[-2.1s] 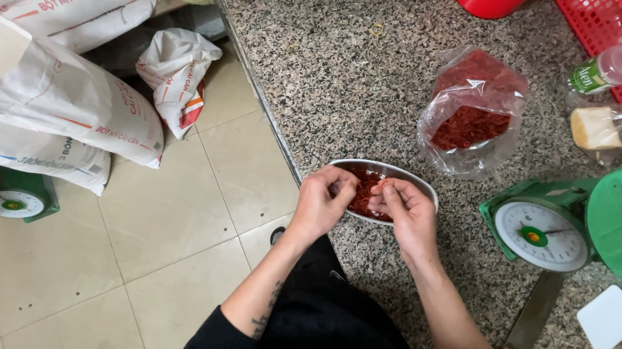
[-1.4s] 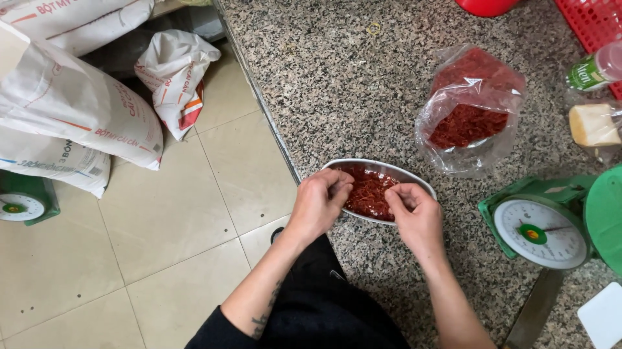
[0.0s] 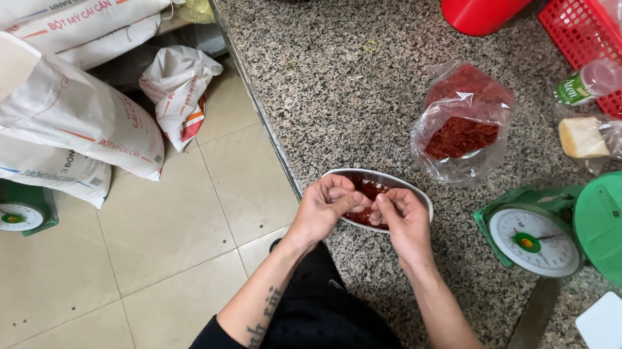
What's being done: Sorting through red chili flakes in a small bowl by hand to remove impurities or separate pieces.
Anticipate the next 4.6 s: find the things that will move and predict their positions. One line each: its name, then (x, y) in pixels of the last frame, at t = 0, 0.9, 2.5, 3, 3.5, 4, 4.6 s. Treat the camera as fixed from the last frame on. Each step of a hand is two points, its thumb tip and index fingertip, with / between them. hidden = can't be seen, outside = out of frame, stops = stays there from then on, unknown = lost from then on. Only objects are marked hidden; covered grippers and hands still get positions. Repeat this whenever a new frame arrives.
left hand: (359, 195)/(352, 187) (336, 188)/(338, 173) (349, 212)/(351, 200) (345, 203)/(347, 193) (342, 193)/(343, 184) (345, 192)/(345, 184) (350, 194)/(349, 187)
right hand: (381, 196)/(383, 197) (483, 338)/(446, 288) unknown

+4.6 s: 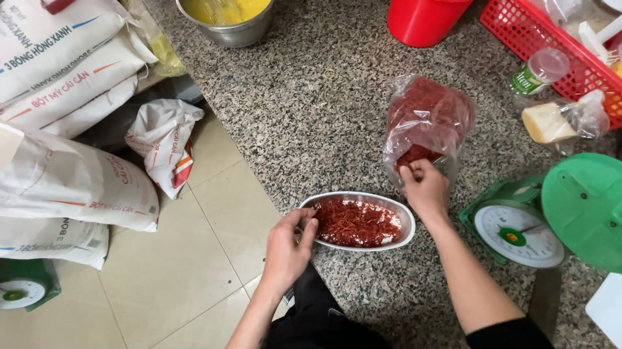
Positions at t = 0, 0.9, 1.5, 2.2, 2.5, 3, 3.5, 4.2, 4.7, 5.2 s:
small clump of red chili shreds: (412, 168) (374, 199) (360, 211) (340, 228) (336, 229) (327, 209) (348, 202) hidden hidden (365, 215)
left hand: (317, 223)/(317, 217) (336, 221)/(335, 200) (353, 246)/(355, 236) (335, 232)/(339, 233) (328, 228)/(329, 229) (314, 214)/(317, 221) (346, 209)/(348, 207) (356, 218)/(357, 217) (361, 226)/(360, 230) (368, 229)/(363, 212)
right hand: (400, 170)/(406, 171) (385, 204)/(387, 197) (364, 219)/(346, 225) (347, 231)/(340, 225) (343, 225)/(335, 235) (337, 214)/(326, 208) (355, 203)/(348, 200) (379, 202)/(377, 215) (385, 208)/(378, 210) (372, 217)/(364, 210)

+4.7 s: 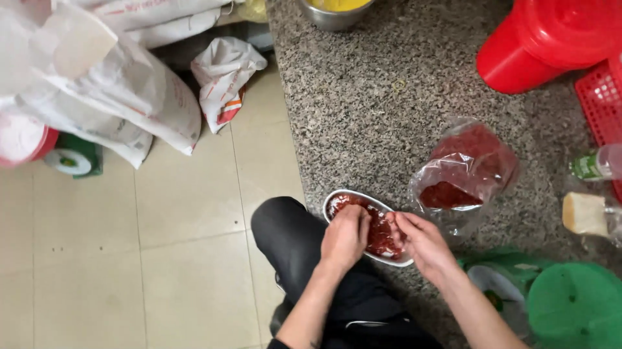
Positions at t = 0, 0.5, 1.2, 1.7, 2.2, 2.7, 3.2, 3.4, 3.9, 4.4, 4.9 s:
left hand: (367, 218)/(365, 222) (372, 221)/(375, 204) (369, 210)/(370, 210) (370, 213)/(369, 212) (364, 207)/(364, 203) (368, 212)/(368, 209) (364, 204)/(366, 204) (353, 197)/(356, 196) (368, 212)/(368, 208) (360, 203)/(361, 205) (368, 214)/(367, 213)
right hand: (397, 215)/(389, 215) (380, 215)/(377, 206) (380, 207)/(375, 204) (386, 202)/(379, 199) (380, 206)/(375, 202) (376, 203)/(372, 200) (378, 207)/(374, 216) (378, 209)/(374, 215) (378, 205)/(377, 199) (379, 207)/(375, 195) (375, 210)/(374, 197)

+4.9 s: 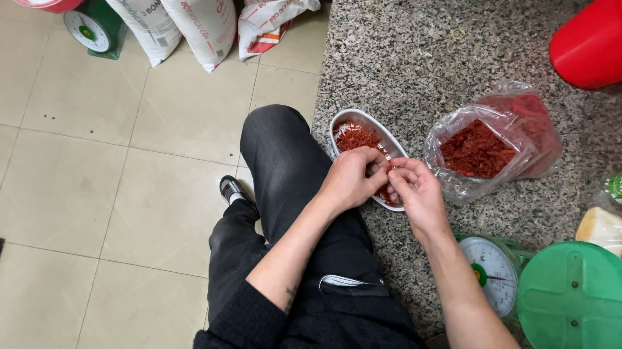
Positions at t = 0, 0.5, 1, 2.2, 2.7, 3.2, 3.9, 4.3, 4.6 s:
left hand: (385, 174)/(383, 172) (375, 162)/(375, 162) (380, 170)/(384, 162) (382, 168)/(382, 166) (382, 169)/(382, 162) (383, 173)/(384, 167) stops
right hand: (392, 173)/(395, 160) (396, 175)/(396, 160) (402, 175)/(397, 159) (395, 168)/(389, 170) (402, 165)/(391, 168) (392, 169)/(386, 168) (393, 172)/(385, 176) stops

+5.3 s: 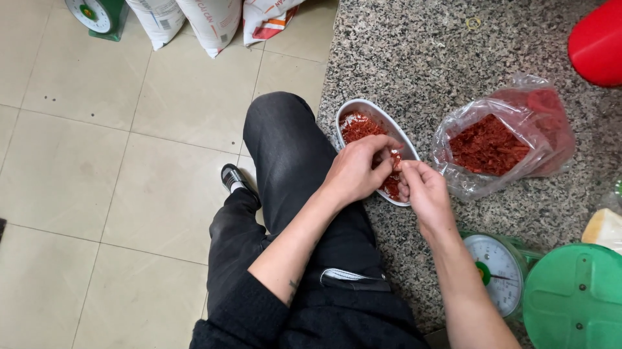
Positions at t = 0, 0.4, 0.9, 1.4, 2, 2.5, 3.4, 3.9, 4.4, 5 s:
left hand: (390, 166)/(393, 155) (388, 160)/(390, 159) (385, 165)/(387, 161) (386, 175)/(391, 167) (388, 164)/(387, 163) (389, 167)/(389, 166) (387, 162)/(381, 162) (387, 162)/(382, 163) stops
right hand: (405, 165)/(396, 168) (413, 161)/(405, 164) (401, 165)/(401, 167) (409, 165)/(402, 152) (399, 167)/(396, 163) (400, 165)/(394, 166) (401, 165)/(397, 172) (406, 159)/(400, 173) (419, 154)/(395, 159) (411, 161)/(402, 156)

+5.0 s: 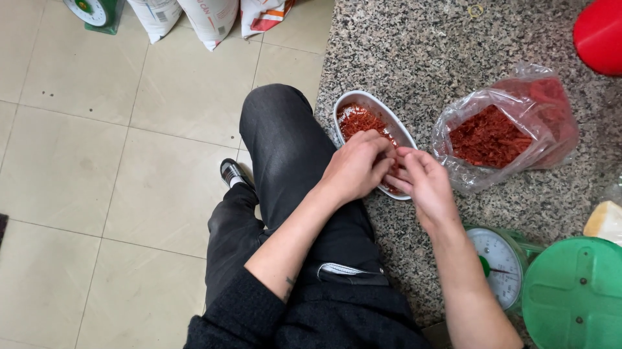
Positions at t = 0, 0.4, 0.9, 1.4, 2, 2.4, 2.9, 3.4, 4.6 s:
right hand: (412, 155)/(402, 150) (409, 153)/(399, 167) (405, 154)/(396, 158) (399, 158)/(395, 158) (401, 153)/(391, 160) (402, 155)/(391, 160) (411, 149)/(402, 150) (423, 150)/(419, 151) (399, 156)/(400, 147)

